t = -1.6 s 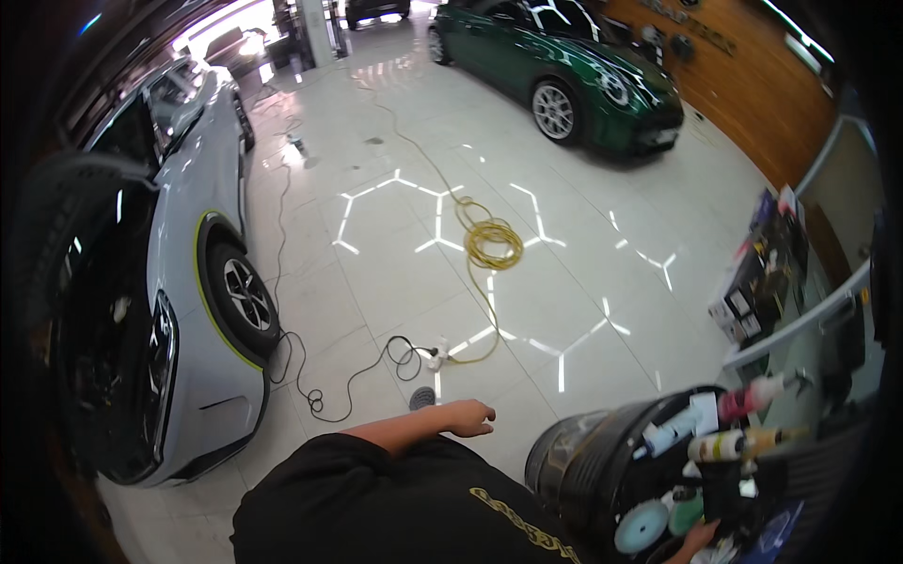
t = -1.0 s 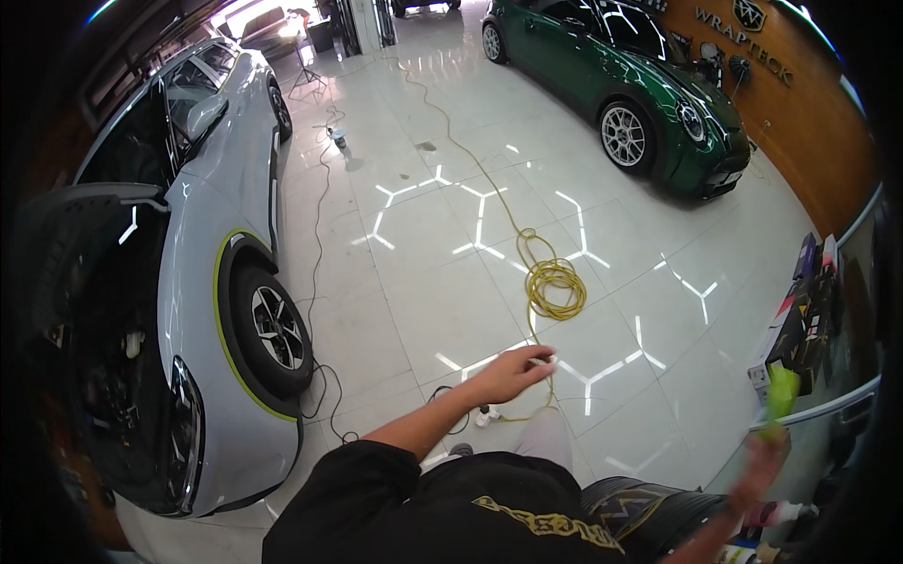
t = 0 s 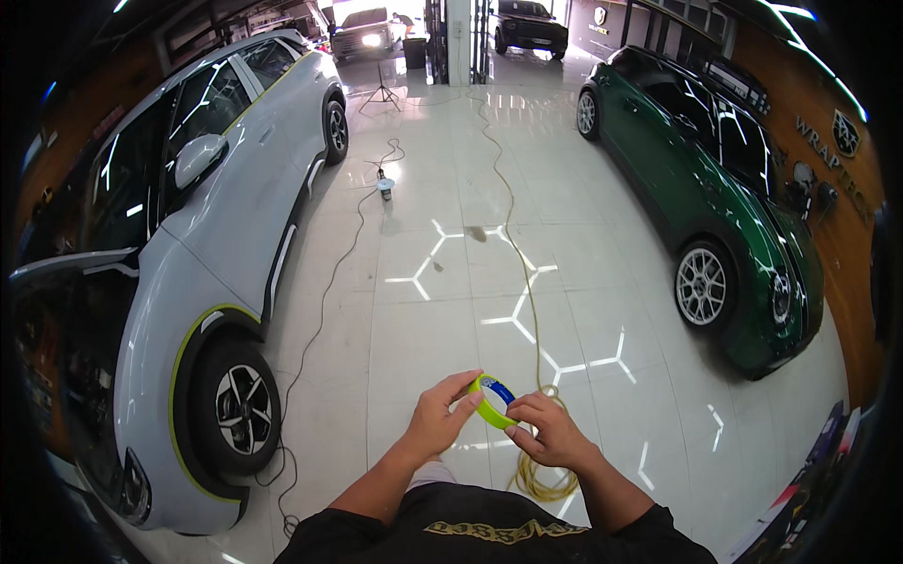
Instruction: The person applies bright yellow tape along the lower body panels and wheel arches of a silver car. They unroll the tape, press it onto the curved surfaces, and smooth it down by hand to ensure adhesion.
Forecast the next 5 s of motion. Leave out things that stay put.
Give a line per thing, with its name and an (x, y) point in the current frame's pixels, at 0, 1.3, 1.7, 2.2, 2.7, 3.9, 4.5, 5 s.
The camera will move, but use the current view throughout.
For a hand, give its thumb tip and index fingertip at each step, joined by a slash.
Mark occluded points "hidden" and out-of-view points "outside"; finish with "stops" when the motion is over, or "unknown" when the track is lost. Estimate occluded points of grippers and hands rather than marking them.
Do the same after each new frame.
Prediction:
yellow tape roll: (494, 402) (437, 115) (443, 99) (437, 81) (414, 63) (403, 60) (413, 78) (399, 80)
left hand: (477, 394)/(478, 372) (431, 113)/(431, 108) (437, 102)/(438, 97) (434, 80)/(432, 80) (408, 63)/(407, 64) (399, 61)/(398, 60) (308, 85)/(306, 90) (296, 89)/(294, 98)
right hand: (509, 432)/(508, 420) (445, 123)/(441, 123) (445, 99)/(444, 102) (438, 80)/(438, 84) (416, 68)/(414, 65) (406, 62)/(407, 61) (412, 79)/(414, 79) (400, 79)/(401, 80)

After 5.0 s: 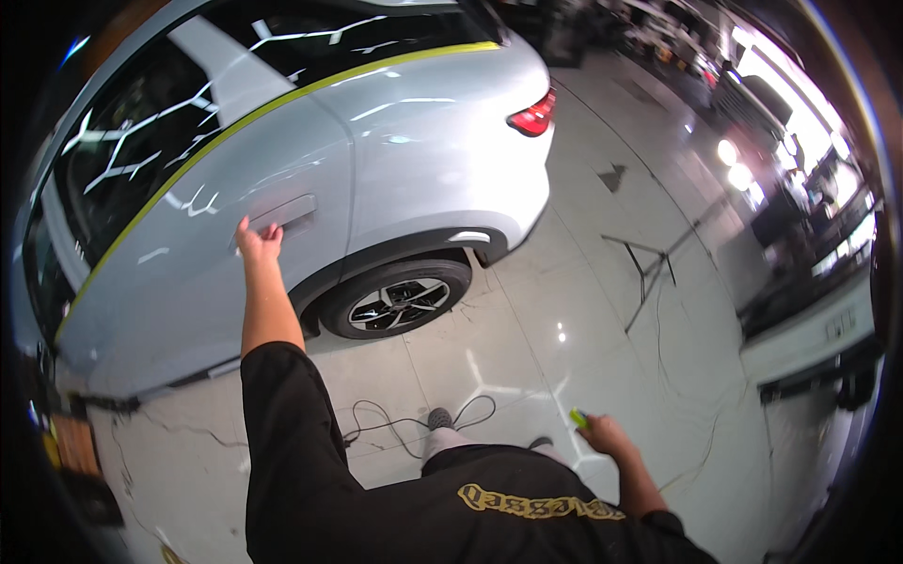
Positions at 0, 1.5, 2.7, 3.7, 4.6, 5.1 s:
yellow tape roll: (580, 420) (582, 445) (607, 408) (614, 401) (600, 377) (554, 319)
silver rear car door: (219, 226) (178, 402) (182, 401) (202, 404) stops
left hand: (242, 215)/(256, 222) outside (324, 382)/(312, 360) (593, 422)/(591, 403) (580, 394)/(571, 384) (529, 329)/(523, 315)
right hand: (575, 432)/(586, 425) (584, 458)/(581, 446) (613, 433)/(607, 419) (614, 429)/(607, 428) (605, 403)/(596, 399) (567, 348)/(552, 340)

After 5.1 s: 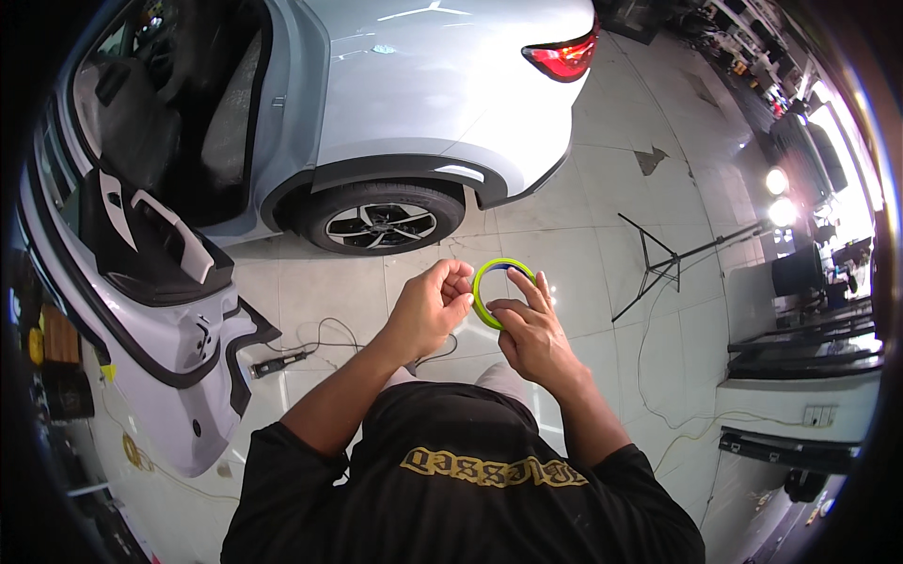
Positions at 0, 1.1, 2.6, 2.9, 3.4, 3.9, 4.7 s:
yellow tape roll: (505, 293) (441, 199) (407, 164) (410, 165) (410, 167) (450, 173) (443, 182)
left hand: (469, 297)/(470, 278) (327, 208)/(326, 209) (321, 173)/(311, 163) (334, 171)/(329, 160) (368, 164)/(371, 152) (385, 165)/(393, 152) (361, 167)/(359, 155)
right hand: (512, 332)/(496, 318) (442, 191)/(430, 183) (398, 152)/(389, 148) (400, 153)/(390, 149) (399, 155)/(393, 150) (441, 159)/(435, 152) (445, 176)/(437, 165)

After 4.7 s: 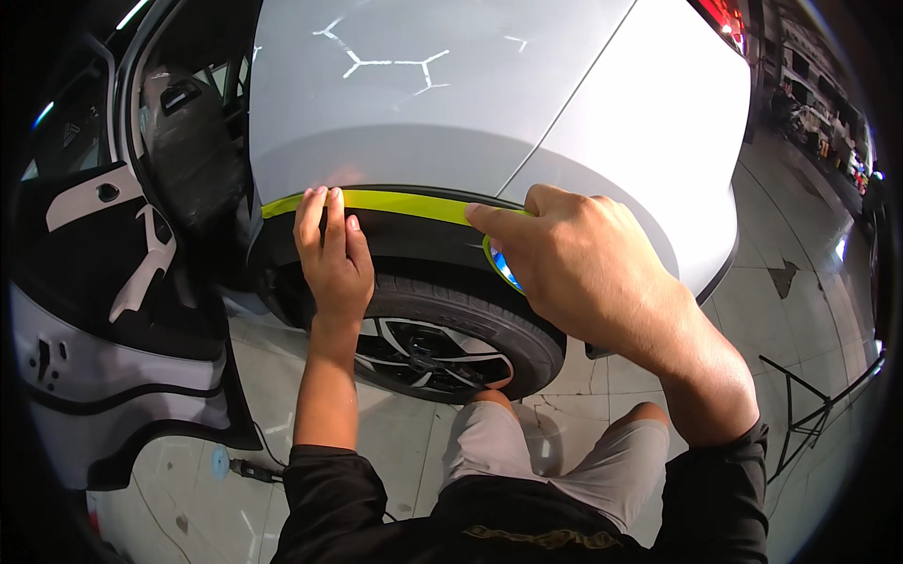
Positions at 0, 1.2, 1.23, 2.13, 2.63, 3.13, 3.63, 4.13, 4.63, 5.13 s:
yellow tape roll: (508, 262) (590, 264) (608, 275) (645, 310) (626, 310) (625, 312) (625, 313) (653, 348) (635, 340) (637, 340)
left hand: (346, 219)/(337, 188) (452, 226)/(468, 194) (453, 226)/(468, 194) (537, 250)/(559, 226) (572, 271)/(595, 253) (578, 270)/(602, 254) (567, 267)/(594, 249) (579, 275)/(607, 261) (590, 284)/(615, 273) (594, 287)/(616, 274)
right hand: (511, 244)/(494, 216) (588, 233)/(570, 218) (593, 242)/(577, 225) (648, 288)/(638, 274) (629, 289)/(621, 274) (627, 292)/(621, 278) (629, 293)/(621, 280) (656, 324)/(647, 311) (643, 315)/(635, 304) (646, 317)/(638, 305)

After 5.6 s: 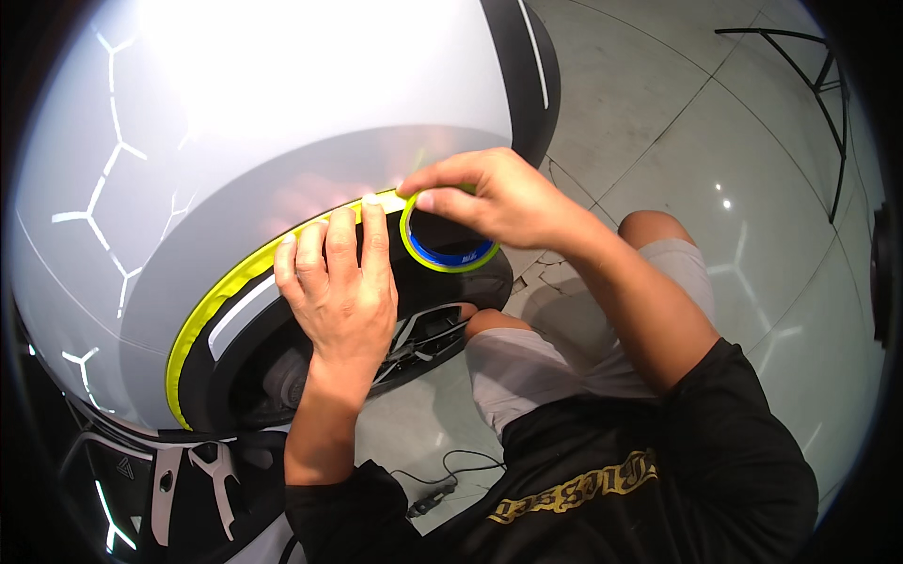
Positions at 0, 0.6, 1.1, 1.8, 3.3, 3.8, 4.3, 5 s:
yellow tape roll: (450, 230) (501, 220) (499, 224) (520, 222) (537, 332) hidden hidden (559, 427)
left hand: (362, 244)/(367, 203) (375, 243)/(387, 200) (434, 223)/(447, 191) (454, 230)/(467, 194) (496, 254)/(502, 212) (291, 304)/(247, 278) (220, 408)/(206, 413) outside
right hand: (429, 199)/(414, 189) (483, 193)/(472, 186) (500, 198)/(480, 187) (510, 199)/(493, 190) (529, 309)/(519, 304) (557, 294)/(551, 291) (557, 304)/(553, 298) (549, 434)/(533, 385)

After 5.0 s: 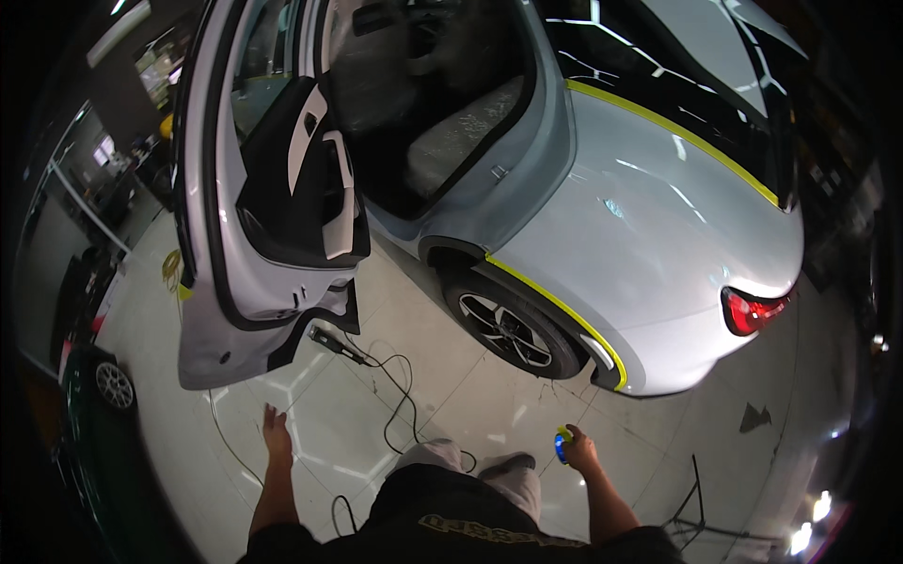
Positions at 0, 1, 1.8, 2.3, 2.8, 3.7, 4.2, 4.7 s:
yellow tape roll: (563, 444) (527, 473) (474, 421) (373, 335) (382, 281) (411, 246) (416, 232) (416, 231)
silver rear car door: (268, 226) (296, 249) (394, 151) stops
left hand: (295, 410)/(282, 396) (286, 376)/(279, 366) (480, 387)/(476, 362) (361, 349)/(369, 346) (367, 292)/(379, 284) (409, 250)/(418, 248) (415, 235)/(426, 232) (415, 231)/(427, 227)
right hand: (564, 443)/(570, 429) (525, 473)/(536, 460) (471, 428)/(493, 404) (390, 348)/(407, 335) (396, 296)/(401, 291) (506, 264)/(512, 264) (517, 255)/(526, 259) (507, 257)/(508, 254)

